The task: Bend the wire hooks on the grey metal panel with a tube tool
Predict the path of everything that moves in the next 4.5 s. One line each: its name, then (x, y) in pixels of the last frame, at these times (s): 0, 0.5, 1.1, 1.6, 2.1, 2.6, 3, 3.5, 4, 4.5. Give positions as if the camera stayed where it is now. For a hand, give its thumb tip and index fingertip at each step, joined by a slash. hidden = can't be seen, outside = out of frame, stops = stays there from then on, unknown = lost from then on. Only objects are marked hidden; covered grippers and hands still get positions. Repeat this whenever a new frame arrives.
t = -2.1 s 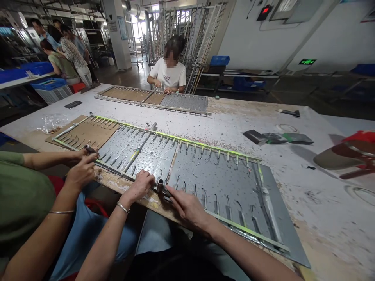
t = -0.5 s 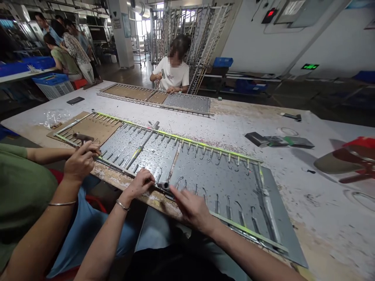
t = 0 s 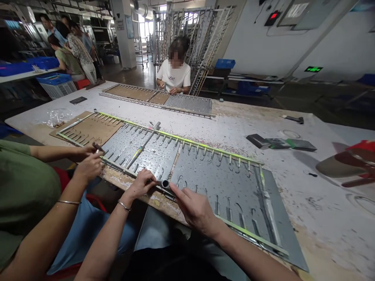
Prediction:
T-shaped metal tube hammer: (169, 190) (165, 193) (169, 187) (166, 191) (177, 188) (172, 185) (176, 186) (165, 187) (164, 189) (169, 183)
right hand: (177, 199)/(168, 186) (177, 201)/(168, 189) (179, 197)/(172, 183) (180, 196)/(172, 184) (182, 197)/(176, 183) (180, 198)/(173, 184) (182, 199)/(177, 184) (177, 197)/(169, 185) (177, 195)/(169, 181) (175, 193)/(169, 179)

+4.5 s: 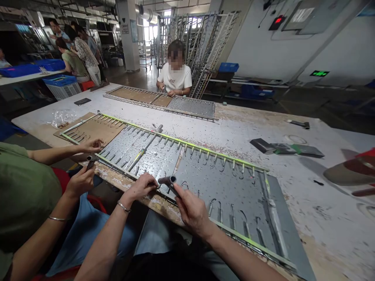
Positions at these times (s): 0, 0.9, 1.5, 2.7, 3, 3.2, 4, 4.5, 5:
T-shaped metal tube hammer: (172, 187) (173, 186) (183, 181) (194, 188) stops
left hand: (155, 187)/(156, 188) (155, 187)/(155, 188) (154, 183)/(158, 184) (163, 184)/(163, 185) (164, 189)/(164, 187) (165, 188)/(166, 188) (165, 184)/(167, 187) (165, 188)/(168, 189) (164, 188)/(167, 192)
right hand: (177, 197)/(171, 183) (178, 199)/(172, 184) (187, 193)/(183, 179) unknown

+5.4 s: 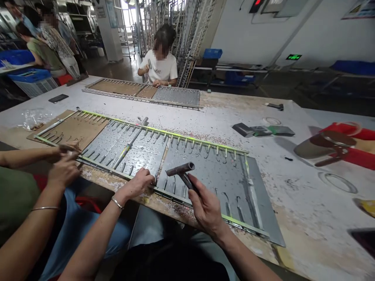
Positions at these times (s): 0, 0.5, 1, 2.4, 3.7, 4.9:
T-shaped metal tube hammer: (185, 177) (167, 188) (170, 185) (163, 193) (169, 192) (168, 188)
right hand: (190, 191)/(187, 176) (177, 198)/(170, 184) (177, 199)/(171, 184) (175, 203)/(168, 189) stops

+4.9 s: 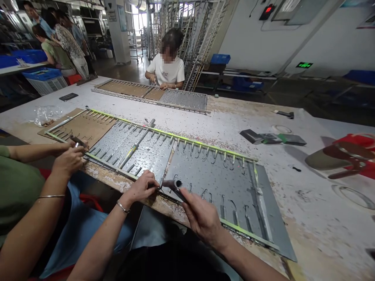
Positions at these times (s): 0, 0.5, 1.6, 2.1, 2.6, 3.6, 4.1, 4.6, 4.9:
T-shaped metal tube hammer: (176, 190) (173, 194) (173, 192) (178, 186) (172, 192) (172, 186) (168, 190) (193, 183) (191, 183)
left hand: (155, 188)/(158, 190) (157, 188)/(160, 190) (159, 188)/(159, 189) (159, 188)/(159, 190) (158, 188)/(158, 190) (155, 187)/(156, 188) (155, 185)/(157, 187) (154, 178)/(156, 177) (155, 177)/(156, 179)
right hand: (183, 205)/(177, 190) (186, 203)/(178, 189) (183, 202)/(175, 188) (185, 200)/(179, 186) (184, 200)/(176, 186) (179, 201)/(172, 186) (181, 197)/(173, 184) (195, 192)/(194, 182) (194, 193)/(191, 183)

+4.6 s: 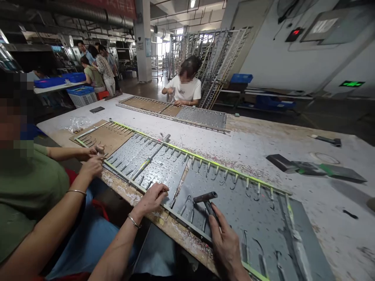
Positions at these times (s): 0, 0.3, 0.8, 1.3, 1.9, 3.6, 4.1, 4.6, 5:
left hand: (166, 193)/(168, 192) (166, 192)/(167, 194) (147, 243)/(145, 234) (146, 228)/(149, 228) (159, 189)/(167, 191) (162, 187)/(167, 193) stops
right hand: (210, 217)/(210, 206) (209, 218)/(207, 206) (210, 218)/(208, 206) (211, 217)/(209, 205) (218, 211)/(213, 208) (164, 196)/(169, 195) (162, 192)/(168, 195) unknown

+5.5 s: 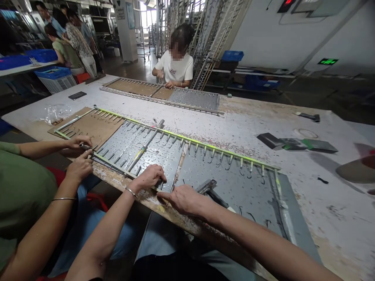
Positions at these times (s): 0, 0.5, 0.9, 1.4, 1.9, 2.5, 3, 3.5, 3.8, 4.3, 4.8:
T-shaped metal tube hammer: (212, 194) (212, 194) (212, 194) (212, 194) (219, 195) (238, 187) (329, 218) (350, 228) (305, 216) (225, 216) (219, 211)
left hand: (157, 177)/(165, 182) (157, 177)/(164, 183) (156, 177)/(164, 183) (158, 176)/(165, 182) (157, 178)/(160, 180) (172, 181)/(168, 186) (177, 186)/(177, 188) (178, 189)/(175, 190) (180, 190)/(177, 192) (180, 193)/(178, 196) (175, 193)/(177, 198)
right hand: (170, 199)/(161, 198) (164, 203)/(161, 199) (165, 205)/(159, 198) (174, 206)/(171, 196) (226, 209)/(229, 207) (228, 188)/(230, 194) (304, 221)/(290, 223) (322, 234)/(309, 227) (288, 227)/(281, 222) (218, 221)/(212, 212) (215, 222)/(208, 204)

